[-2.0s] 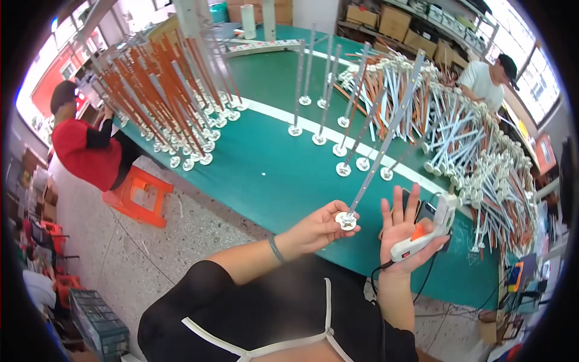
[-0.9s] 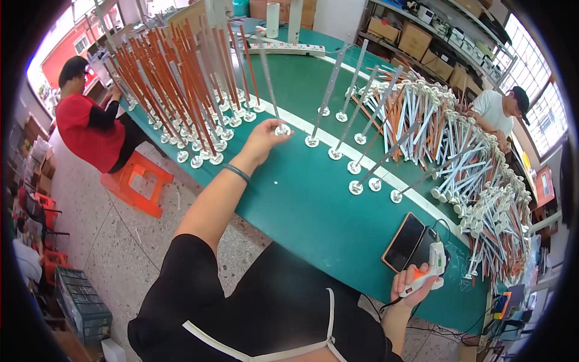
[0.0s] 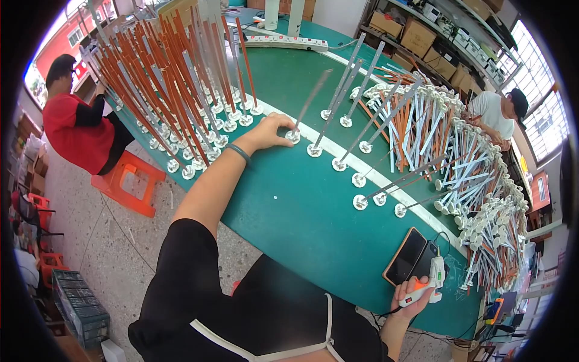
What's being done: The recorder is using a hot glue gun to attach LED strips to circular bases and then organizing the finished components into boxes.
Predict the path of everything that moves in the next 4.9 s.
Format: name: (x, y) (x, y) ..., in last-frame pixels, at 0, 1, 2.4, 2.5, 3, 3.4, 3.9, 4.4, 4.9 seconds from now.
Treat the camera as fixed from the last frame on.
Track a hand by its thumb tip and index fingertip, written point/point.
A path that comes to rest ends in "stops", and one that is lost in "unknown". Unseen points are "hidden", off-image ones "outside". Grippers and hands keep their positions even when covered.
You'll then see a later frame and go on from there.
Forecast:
white and orange hot glue gun: (432, 281) (429, 284) (410, 284) (407, 278) (421, 272) (436, 261) (419, 262) (426, 233) (447, 250)
LED strip on round white base: (193, 113) (193, 113) (218, 142) (283, 166) (412, 298) (335, 111) (340, 50) outside (300, 17)
left hand: (290, 144)/(295, 128) (293, 158)/(300, 149) (241, 178)/(243, 178) (288, 216)/(287, 216) (333, 287)/(351, 261) (302, 229)/(335, 185) (319, 223)/(320, 172) (193, 157)/(106, 143) (291, 218)/(266, 148)
right hand: (435, 286)/(423, 279) (432, 289)/(421, 282) (392, 294)/(391, 283) (368, 287)/(384, 272) (371, 282)/(394, 265) (401, 254)/(414, 222) (356, 260)/(382, 226) (321, 233)/(341, 157) (391, 260)/(405, 196)

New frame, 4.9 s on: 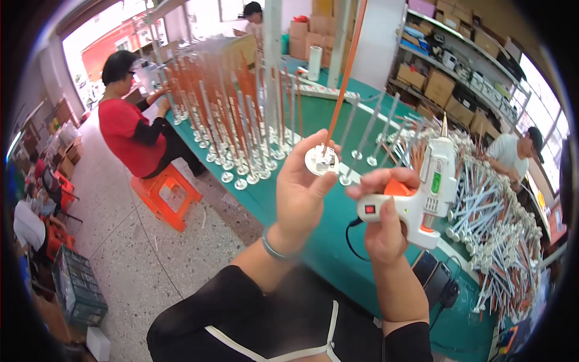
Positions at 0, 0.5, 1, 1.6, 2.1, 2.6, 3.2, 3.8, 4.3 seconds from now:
white and orange hot glue gun: (427, 196) (407, 275) (398, 282) (398, 278) (398, 278) (398, 279) (392, 280) stops
LED strip on round white base: (345, 81) (403, 168) (428, 197) (440, 196) (428, 196) (426, 196) (391, 198) (392, 188) (413, 197)
left hand: (336, 174)/(325, 142) (349, 223)/(364, 215) (359, 238)/(375, 229) (361, 237)/(375, 230) (361, 234)/(375, 230) (360, 232)/(376, 230) (354, 221)/(374, 246) (355, 223)/(374, 249) (354, 228)/(372, 239)
right hand: (392, 201)/(396, 167) (392, 287)/(386, 275) (385, 293)/(380, 286) (383, 288)/(383, 281) (384, 290)/(384, 273) (383, 291)/(384, 273) (379, 293)/(379, 275) (376, 293)/(378, 282) (383, 292)/(378, 285)

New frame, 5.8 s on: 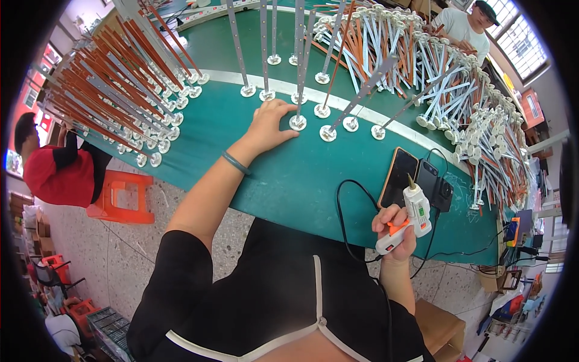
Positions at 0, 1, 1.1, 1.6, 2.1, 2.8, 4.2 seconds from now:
white and orange hot glue gun: (413, 217) (438, 218) (433, 212) (412, 226) (413, 229) (418, 220) (443, 212)
LED strip on round white base: hidden (144, 97) (144, 97) (179, 95) (205, 93) (423, 238) (451, 168)
left hand: (293, 129)/(294, 111) (165, 190)/(164, 195) (165, 161)/(163, 159) (179, 120)/(175, 121) (186, 147)/(187, 147) (338, 234)/(346, 228) (349, 214)/(362, 197)
right hand: (414, 229)/(395, 225) (441, 225)/(427, 220) (436, 219)/(420, 215) (409, 239)/(392, 235) (405, 243)/(392, 235) (373, 238)/(397, 219) (415, 212)/(422, 196)

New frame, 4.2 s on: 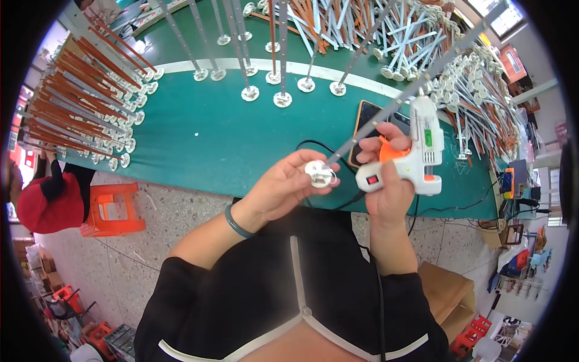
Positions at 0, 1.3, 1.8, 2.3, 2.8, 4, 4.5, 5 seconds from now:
white and orange hot glue gun: (418, 156) (359, 189) (360, 191) (353, 196) (353, 196) (375, 173) (375, 173) (369, 193)
LED strip on round white base: (407, 92) (389, 83) (314, 73) (234, 78) (241, 77) (158, 110) (213, 41) (198, 50)
left hand: (308, 174)/(325, 155) (276, 157)/(301, 136) (271, 150)/(305, 139) (264, 147)/(309, 152) (263, 147)/(309, 152) (228, 102)/(224, 89) (230, 98)/(226, 86) (292, 178)/(298, 132)
right hand: (383, 159)/(390, 142) (351, 210)/(344, 196) (353, 212)/(342, 191) (347, 219)/(338, 196) (345, 219)/(337, 196) (386, 185)/(360, 192) (384, 189)/(361, 193) (386, 211)/(358, 222)

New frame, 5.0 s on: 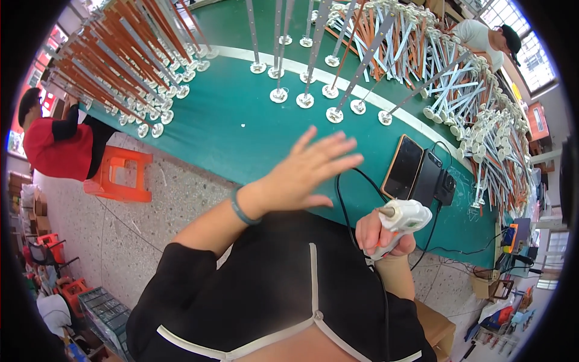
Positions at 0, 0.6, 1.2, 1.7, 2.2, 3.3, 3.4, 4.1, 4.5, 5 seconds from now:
white and orange hot glue gun: (403, 220) (451, 210) (422, 217) (417, 211) (414, 209) (443, 197) (446, 190) (438, 195) (406, 186) (399, 172)
LED strip on round white base: hidden hidden hidden hidden hidden hidden hidden (164, 57) (166, 55) (248, 87)
left hand: (331, 191)/(351, 150) (236, 220)/(232, 217) (284, 116)/(279, 115) (284, 139)/(280, 136) (282, 76)/(284, 76) (138, 236)/(135, 231) (179, 260)/(178, 255) (190, 226)/(192, 222) (186, 87)/(161, 80) (255, 125)/(257, 121)
right hand: (414, 238)/(386, 244) (460, 219)/(442, 218) (424, 232)/(406, 228) (420, 226)/(400, 224) (417, 225)/(397, 223) (450, 207)/(432, 202) (451, 203)/(433, 197) (437, 206)/(420, 196) (404, 200)/(387, 193) (352, 195)/(372, 174)

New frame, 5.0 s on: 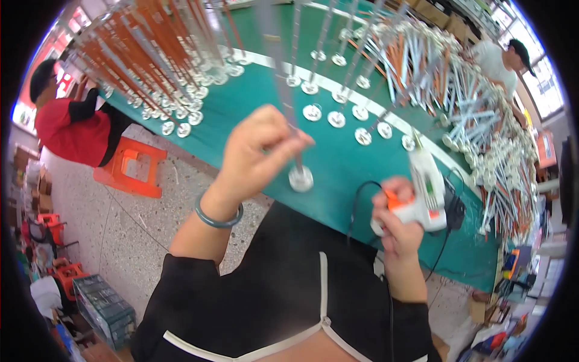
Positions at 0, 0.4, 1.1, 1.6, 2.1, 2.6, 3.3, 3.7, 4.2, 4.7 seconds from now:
white and orange hot glue gun: (423, 195) (426, 191) (475, 214) (452, 206) (448, 201) (397, 225) (392, 223) stops
LED strip on round white base: (286, 98) (412, 177) (451, 189) (450, 195) (443, 174) (395, 117) (443, 137) (430, 128) (382, 117) (359, 120)
left hand: (300, 138)/(302, 134) (371, 201)/(370, 196) (353, 209)/(363, 188) (360, 214)/(368, 193) (360, 210)/(365, 186) (345, 187)/(353, 162) (350, 193)/(356, 163) (349, 190)/(357, 162) (342, 184)/(361, 169) (333, 175)/(362, 176)
right hand: (380, 213)/(399, 195) (379, 204)/(399, 178) (439, 201)/(461, 189) (416, 201)/(439, 188) (423, 192)/(427, 178) (392, 246)/(379, 229) (378, 237)/(376, 231) (380, 241)/(380, 214) (382, 242)/(380, 215) (378, 240)/(376, 234)

